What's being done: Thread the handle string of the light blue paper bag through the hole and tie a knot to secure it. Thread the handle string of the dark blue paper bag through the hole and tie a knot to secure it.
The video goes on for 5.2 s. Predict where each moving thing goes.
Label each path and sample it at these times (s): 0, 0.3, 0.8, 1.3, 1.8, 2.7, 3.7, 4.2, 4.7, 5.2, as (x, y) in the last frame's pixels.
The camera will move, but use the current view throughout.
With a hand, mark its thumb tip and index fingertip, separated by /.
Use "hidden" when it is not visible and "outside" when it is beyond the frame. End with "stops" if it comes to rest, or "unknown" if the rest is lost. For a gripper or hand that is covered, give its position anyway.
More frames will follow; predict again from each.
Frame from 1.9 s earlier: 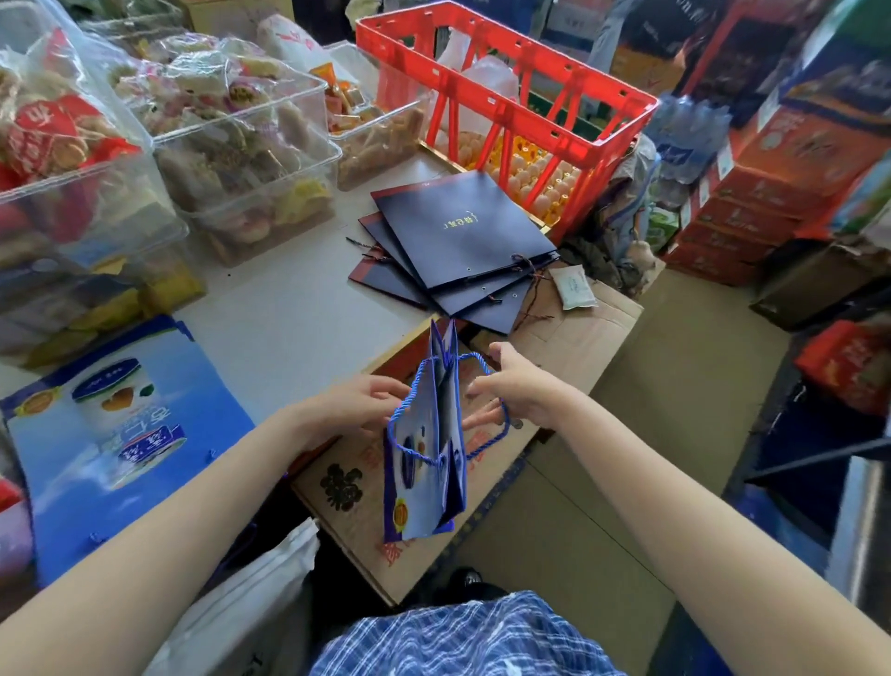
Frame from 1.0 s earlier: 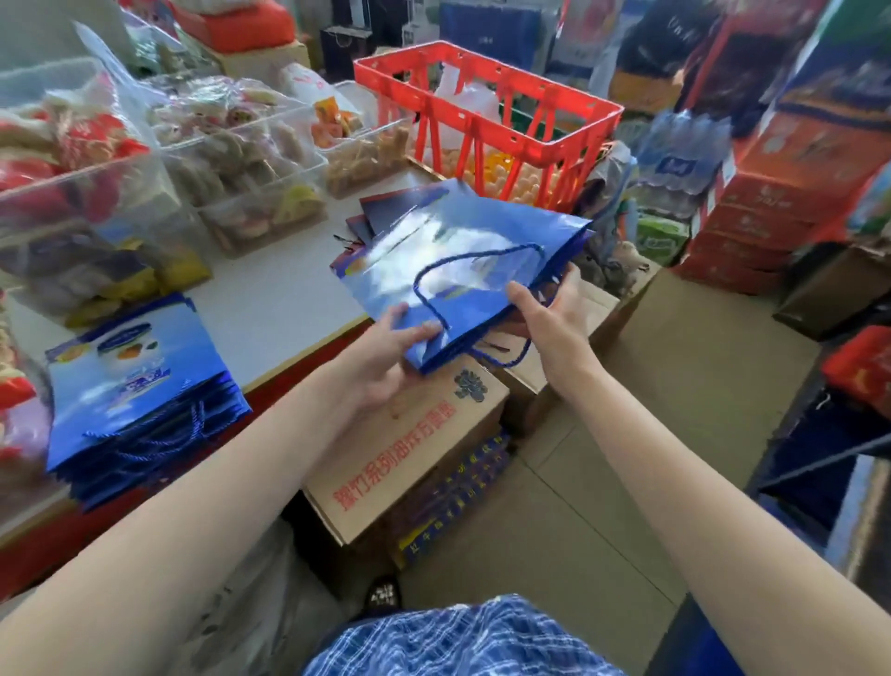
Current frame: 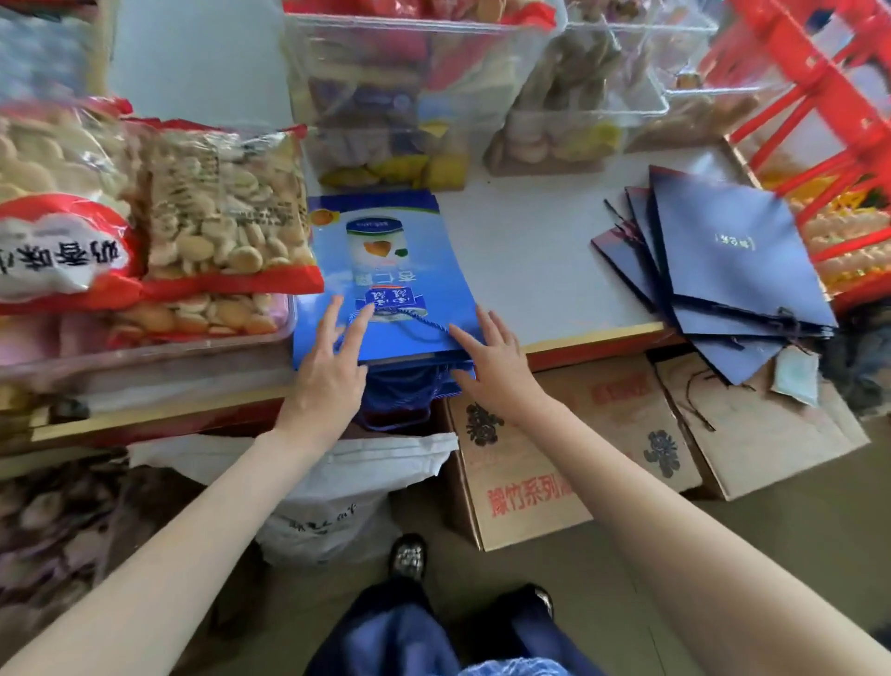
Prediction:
dark blue paper bag: (738, 247) (738, 247) (738, 247) (738, 247) (738, 247) (765, 248) (736, 303) (670, 393) (645, 416) (659, 423)
left hand: (361, 373)/(370, 314) (337, 358)/(344, 334) (356, 386)/(357, 367) (389, 411)/(380, 341) (449, 403)/(453, 357) (684, 339)/(687, 317) (643, 272)/(663, 267) (640, 316)/(639, 304) (655, 344)/(661, 348) (683, 362)/(696, 363)
right hand: (454, 365)/(444, 321) (464, 326)/(448, 331) (415, 371)/(401, 331) (442, 393)/(437, 342) (539, 369)/(557, 313) (787, 318)/(780, 310) (856, 379)/(849, 374) outside (748, 360)/(746, 372) (706, 391)/(712, 405)

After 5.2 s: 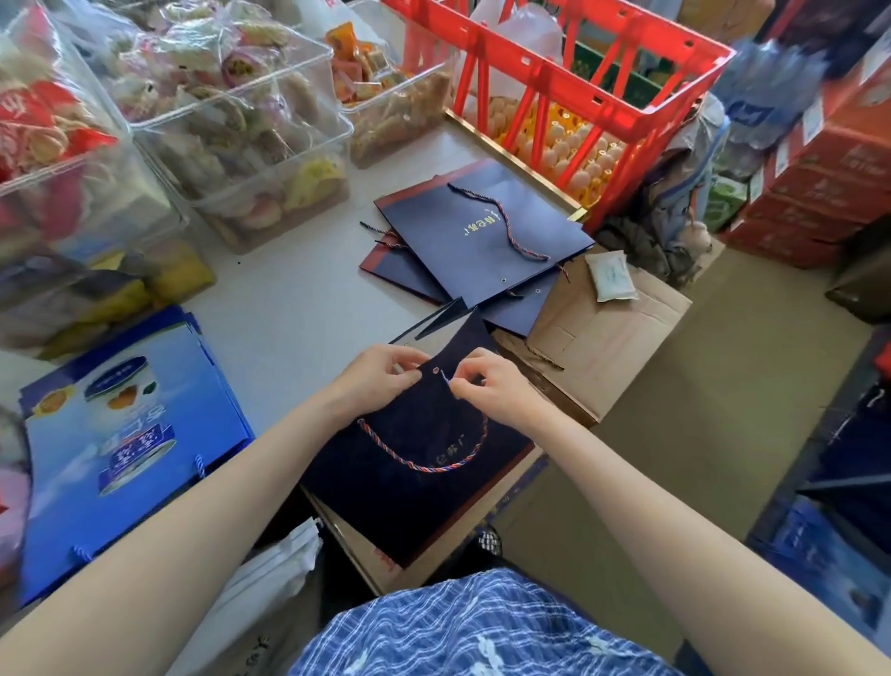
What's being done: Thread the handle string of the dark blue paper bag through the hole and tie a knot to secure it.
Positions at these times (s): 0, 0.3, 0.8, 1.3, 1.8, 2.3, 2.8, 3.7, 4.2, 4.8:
dark blue paper bag: (415, 439) (417, 442) (424, 446) (423, 460) (423, 462) (418, 463) (417, 449) (429, 440) (533, 428) (422, 395)
left hand: (419, 368)/(436, 359) (428, 368)/(445, 358) (437, 370)/(452, 356) (444, 373)/(459, 373) (455, 379)/(465, 378) (420, 350)/(434, 334) (402, 382)/(404, 366) (432, 405)/(443, 401) (515, 318)/(526, 313) (405, 361)/(410, 346)
right hand: (448, 383)/(453, 396) (454, 385)/(458, 400) (466, 370)/(471, 391) (468, 378)/(465, 347) (474, 371)/(462, 373) (490, 374)/(477, 375) (472, 377)/(469, 330) (482, 345)/(488, 325) (555, 331)/(559, 341) (475, 365)/(481, 335)

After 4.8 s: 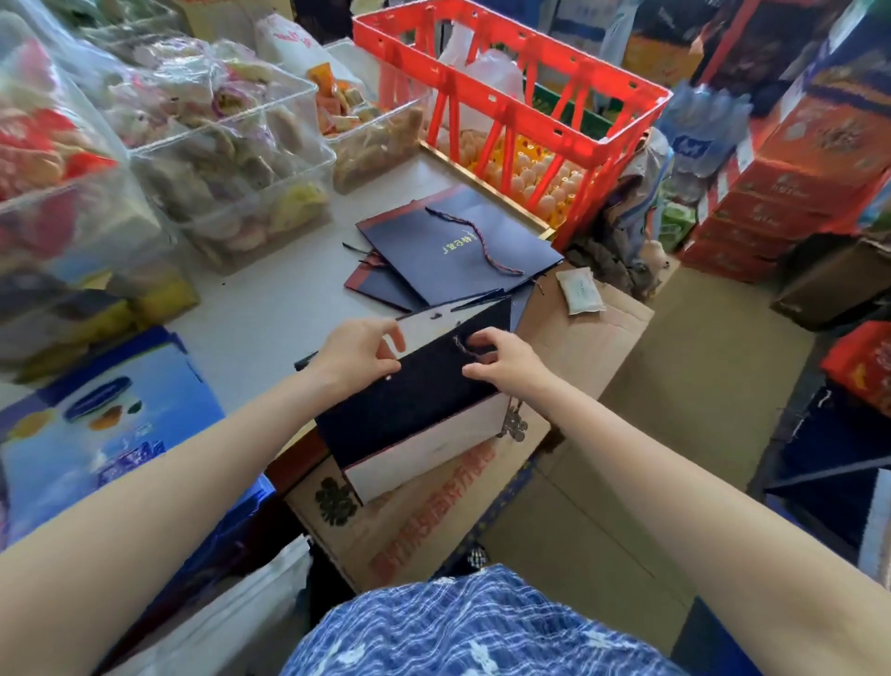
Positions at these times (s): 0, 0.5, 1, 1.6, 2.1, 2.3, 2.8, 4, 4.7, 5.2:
dark blue paper bag: (415, 397) (413, 408) (424, 426) (435, 434) (433, 447) (430, 443) (424, 434) (428, 438) (425, 406) (429, 412)
left hand: (398, 364)/(402, 350) (372, 356)/(376, 354) (368, 388)/(384, 372) (405, 353)/(421, 353) (424, 370)/(422, 376) (414, 368)/(414, 371) (402, 378)/(408, 367) (398, 367)/(411, 371) (417, 359)/(420, 360) (416, 377)/(421, 376)
right hand: (463, 367)/(467, 340) (497, 309)/(493, 305) (525, 231)/(511, 227) (439, 321)/(434, 313) (425, 345)/(426, 331) (444, 349)/(444, 345) (433, 373)/(437, 376) (411, 393)/(425, 385) (415, 374)/(437, 373) (417, 391)/(437, 389)

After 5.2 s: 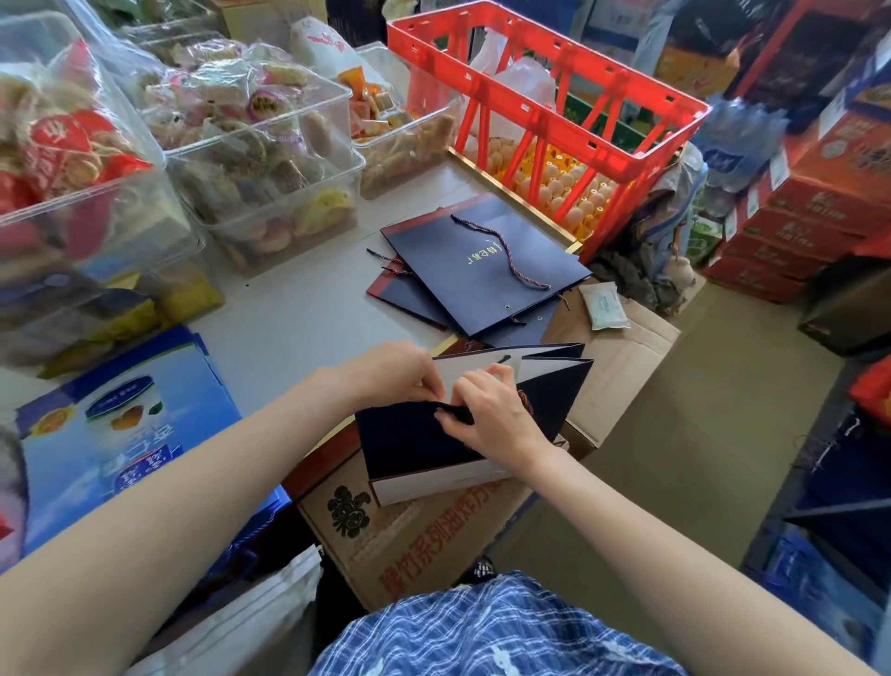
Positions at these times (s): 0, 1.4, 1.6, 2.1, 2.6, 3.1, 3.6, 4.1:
dark blue paper bag: (452, 432) (441, 449) (459, 416) (442, 415) (434, 423) stops
left hand: (441, 395)/(446, 394) (428, 368)/(434, 372) (438, 341)/(443, 342) (404, 353)/(402, 352) (407, 375)/(401, 380) (420, 352)/(405, 375) (413, 366)/(405, 373) (408, 368)/(403, 369)
right hand: (441, 410)/(462, 409) (430, 398)/(446, 401) (439, 376)/(459, 384) (421, 363)/(420, 361) (413, 353)/(417, 352) (406, 375)/(418, 368) (402, 374)/(416, 374) (408, 371)/(407, 372)

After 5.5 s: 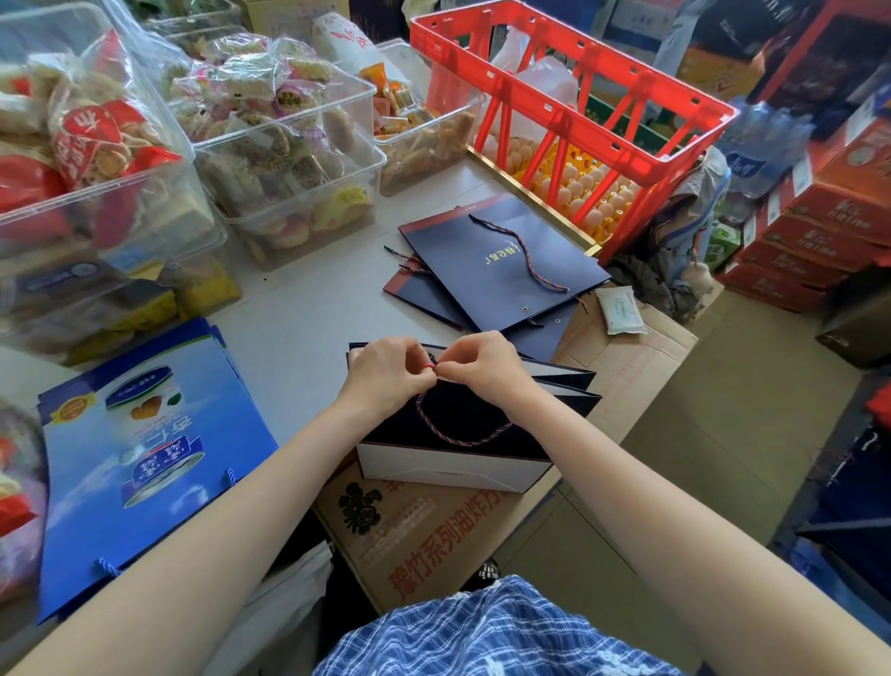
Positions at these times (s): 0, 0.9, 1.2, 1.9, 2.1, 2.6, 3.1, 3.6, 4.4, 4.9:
left hand: (434, 366)/(430, 366) (428, 371)/(426, 370) (427, 377)/(428, 377) (427, 372)/(429, 373) (430, 374)/(430, 374) (434, 362)/(427, 359) (443, 364)/(425, 373) (440, 368)/(432, 383) (430, 380)/(418, 396) (438, 359)/(429, 339)
right hand: (438, 367)/(434, 368) (436, 371)/(427, 370) (434, 378)/(425, 375) (445, 375)/(427, 369) (438, 377)/(431, 366) (429, 369)/(427, 355) (436, 346)/(432, 353) (445, 363)/(439, 353) (448, 368)/(435, 352) (514, 390)/(496, 371)

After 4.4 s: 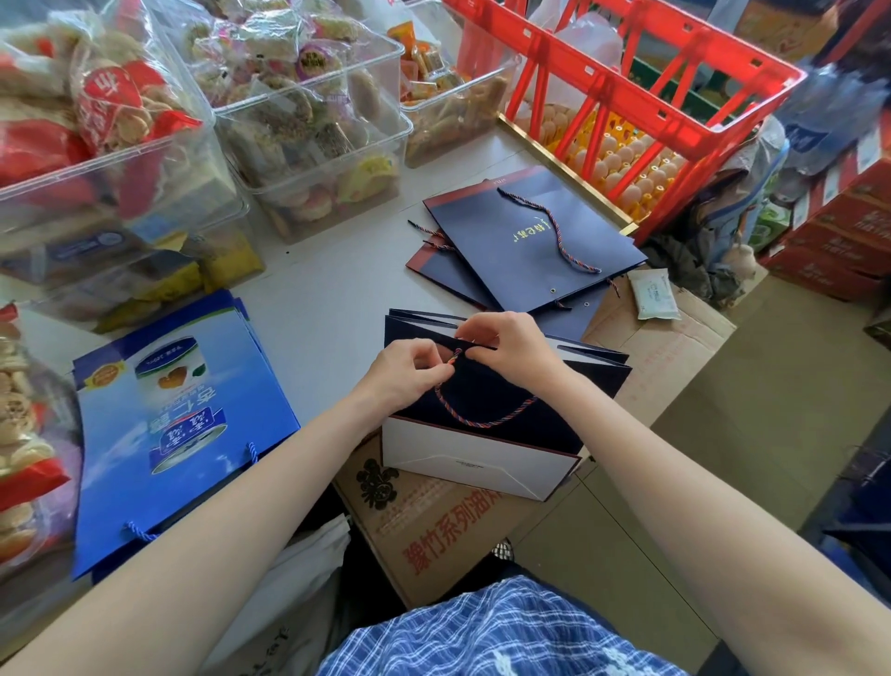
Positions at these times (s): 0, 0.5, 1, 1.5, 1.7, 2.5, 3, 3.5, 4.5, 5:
dark blue paper bag: (490, 411) (487, 413) (485, 416) (490, 417) (488, 418) (477, 427) (473, 426) (474, 425) (468, 431) (466, 432)
left hand: (452, 363)/(439, 379) (461, 342)/(452, 321) (506, 366)/(508, 367) (537, 336)/(539, 373) (546, 342)/(537, 384) (528, 360)/(521, 357) (519, 357)/(516, 352) (516, 362)/(517, 356) (505, 353)/(509, 355) (514, 357)/(515, 360)
right hand: (471, 351)/(458, 334) (538, 377)/(521, 356) (541, 354)/(543, 340) (546, 348)/(551, 341) (543, 352)/(546, 344) (529, 358)/(533, 344) (517, 362)/(515, 351) (520, 357)/(515, 344) (522, 360)/(514, 352) (524, 356)/(515, 354)

